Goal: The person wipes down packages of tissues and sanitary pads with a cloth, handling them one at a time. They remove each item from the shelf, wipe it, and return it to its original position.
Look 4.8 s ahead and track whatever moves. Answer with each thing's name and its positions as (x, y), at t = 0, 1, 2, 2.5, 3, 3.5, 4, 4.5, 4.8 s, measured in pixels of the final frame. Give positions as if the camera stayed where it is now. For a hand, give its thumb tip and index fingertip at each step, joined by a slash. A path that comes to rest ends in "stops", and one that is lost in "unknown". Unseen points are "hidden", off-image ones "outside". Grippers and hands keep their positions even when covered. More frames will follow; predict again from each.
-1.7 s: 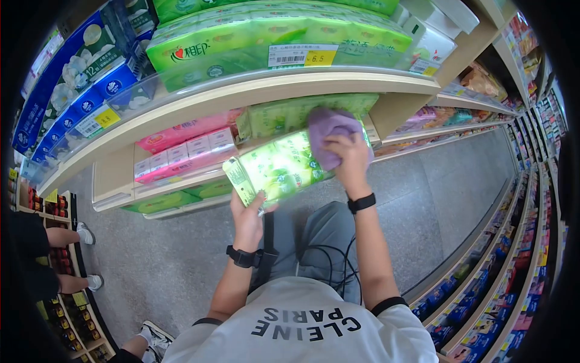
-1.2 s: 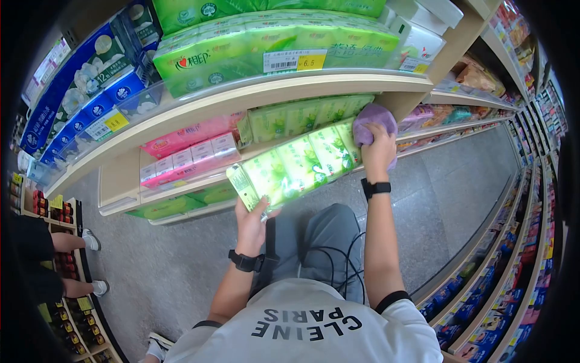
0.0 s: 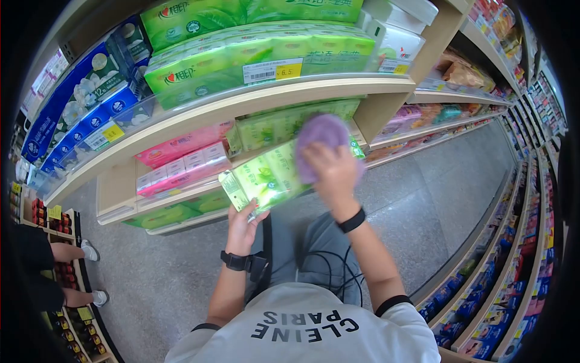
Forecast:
purple cloth: (324, 145) (350, 128) (348, 184) (337, 152) (347, 220) (390, 183) (294, 174) (367, 166) (343, 253)
green pocket tissue multipack: (288, 172) (287, 171) (307, 175) (329, 201) (330, 191) (287, 173) (291, 175) (283, 183) (291, 216)
left hand: (253, 201)/(250, 190) (256, 198)/(254, 188) (266, 211)/(264, 200) (284, 224)/(285, 207) (275, 209)/(285, 200) (248, 203)/(242, 191) (248, 203)/(250, 192) (234, 207)/(233, 196) (262, 228)/(273, 202)
right hand: (317, 167)/(307, 152) (347, 150)/(345, 131) (354, 187)/(354, 175) (364, 186)/(348, 179) (362, 192)/(352, 185) (385, 187)/(393, 175) (293, 192)/(284, 182) (378, 178)/(376, 164) (371, 237)/(350, 204)

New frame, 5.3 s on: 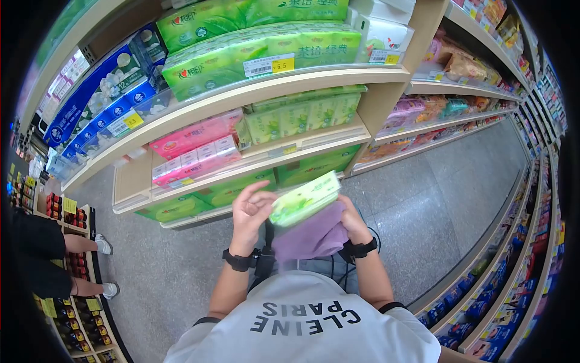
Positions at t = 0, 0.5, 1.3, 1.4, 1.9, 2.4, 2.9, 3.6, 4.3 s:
purple cloth: (311, 238) (307, 234) (278, 183) (273, 191) (299, 208) (295, 202) (329, 160) (318, 248) (310, 229)
green pocket tissue multipack: (305, 200) (316, 193) (262, 181) (251, 184) (248, 176) (258, 162) (319, 201) (245, 183) (262, 176)
left hand: (270, 203)/(269, 183) (294, 213)/(296, 199) (269, 205)/(266, 195) (264, 209)/(260, 200) (251, 204)/(249, 199) (264, 195)/(264, 191) (289, 219)/(291, 208) (239, 204)/(240, 197) (254, 203)/(247, 198)
right hand: (327, 212)/(318, 195) (340, 194)/(328, 189) (279, 215)/(269, 193) (276, 223)/(263, 204) (303, 225)/(299, 207) (290, 233)/(285, 218) (350, 200)/(350, 186) (306, 245)/(298, 238) (336, 217)/(327, 196)

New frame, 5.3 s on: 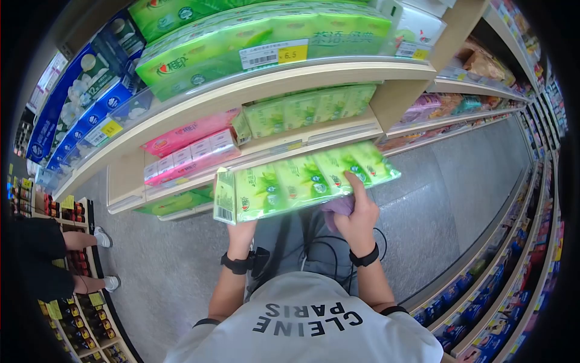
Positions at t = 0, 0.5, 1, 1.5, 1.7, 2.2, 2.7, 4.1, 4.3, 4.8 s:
purple cloth: (337, 211) (335, 162) (328, 154) (334, 152) (335, 150) (334, 144) (336, 144) (331, 150) (341, 141) (295, 194)
green pocket tissue multipack: (304, 181) (315, 136) (324, 115) (337, 112) (344, 113) (348, 108) (348, 113) (311, 115) stops
green pocket tissue multipack: hidden hidden hidden hidden (343, 82) (351, 76) (368, 91) (284, 196) (288, 196) (285, 189)
left hand: (262, 201)/(222, 178) (268, 157)/(248, 135) (285, 125)/(270, 106) (308, 126)/(293, 104) (315, 98)/(300, 73) (335, 74)/(321, 52) (332, 106)/(345, 84) (272, 218)/(281, 214) (276, 212)/(282, 208) (277, 204)/(283, 201)
right hand: (341, 203)/(349, 174) (345, 153)/(354, 117) (336, 143)/(343, 104) (333, 139)/(346, 105) (335, 137)/(346, 104) (336, 132)/(345, 102) (339, 133)/(347, 107) (340, 137)/(337, 105) (358, 136)/(367, 101) (297, 223)/(287, 208)

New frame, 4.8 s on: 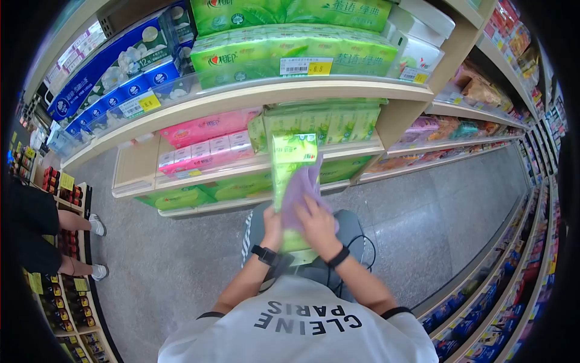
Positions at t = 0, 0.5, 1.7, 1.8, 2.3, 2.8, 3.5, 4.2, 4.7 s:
purple cloth: (304, 194) (305, 137) (309, 214) (307, 238) (332, 178) (351, 174) (353, 206) (329, 240) (359, 208)
green pocket tissue multipack: (292, 192) (309, 204) (287, 194) (286, 193) (312, 221) (321, 216) (329, 207) (279, 186) (323, 198)
left hand: (284, 205)/(289, 203) (298, 212)/(302, 212) (270, 195)/(298, 188) (272, 195)/(299, 188) (302, 223)/(317, 212) (321, 245)/(327, 219) (331, 238)/(325, 200) (266, 210)/(294, 192) (318, 211)/(309, 183)
right hand: (302, 221)/(295, 206) (303, 161)/(296, 146) (308, 251)/(300, 227) (309, 271)/(300, 254) (330, 209)/(324, 188) (351, 190)/(350, 167) (348, 209)/(348, 199) (328, 260)/(327, 249) (356, 218)/(358, 205)

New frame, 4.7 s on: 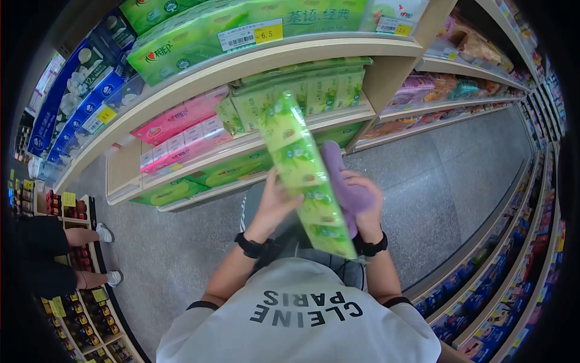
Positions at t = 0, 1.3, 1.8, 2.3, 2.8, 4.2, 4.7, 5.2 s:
purple cloth: (344, 186) (309, 171) (335, 171) (335, 171) (324, 178) (348, 147) (294, 177) (296, 169)
green pocket tissue multipack: (305, 177) (276, 201) (292, 186) (298, 183) (281, 195) (321, 164) (285, 173) (283, 171)
left hand: (298, 193)/(287, 162) (242, 194)/(277, 182) (260, 188)/(285, 177) (271, 198)/(304, 186) (248, 186)/(293, 177) (314, 209)/(310, 160) (283, 194)/(294, 166) (288, 210)/(290, 168)
right hand: (342, 198)/(344, 183) (312, 202)/(301, 185) (323, 179)/(323, 160) (323, 175)/(321, 160) (330, 188)/(323, 180) (336, 164)/(351, 149) (285, 204)/(287, 190) (288, 187)/(290, 171)

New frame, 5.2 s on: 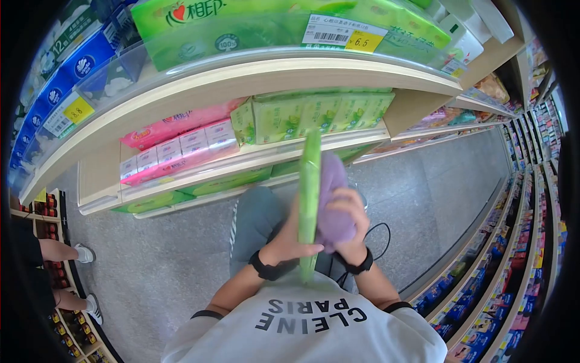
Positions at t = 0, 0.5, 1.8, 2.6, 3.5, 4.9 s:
purple cloth: (334, 204) (312, 221) (311, 227) (277, 241) (352, 225) (364, 209)
green pocket tissue multipack: (309, 200) (233, 194) (264, 237) (243, 232) (291, 218) (235, 172)
left hand: (319, 246)/(312, 194) (232, 243)/(251, 206) (261, 231)/(260, 220) (240, 246)/(236, 212) (272, 215)/(277, 191) (263, 197)/(255, 155)
right hand: (323, 223)/(329, 207) (315, 225)/(309, 215) (346, 264)/(337, 252) (281, 222)/(268, 207) (371, 202)/(366, 202) (369, 197)/(380, 152)

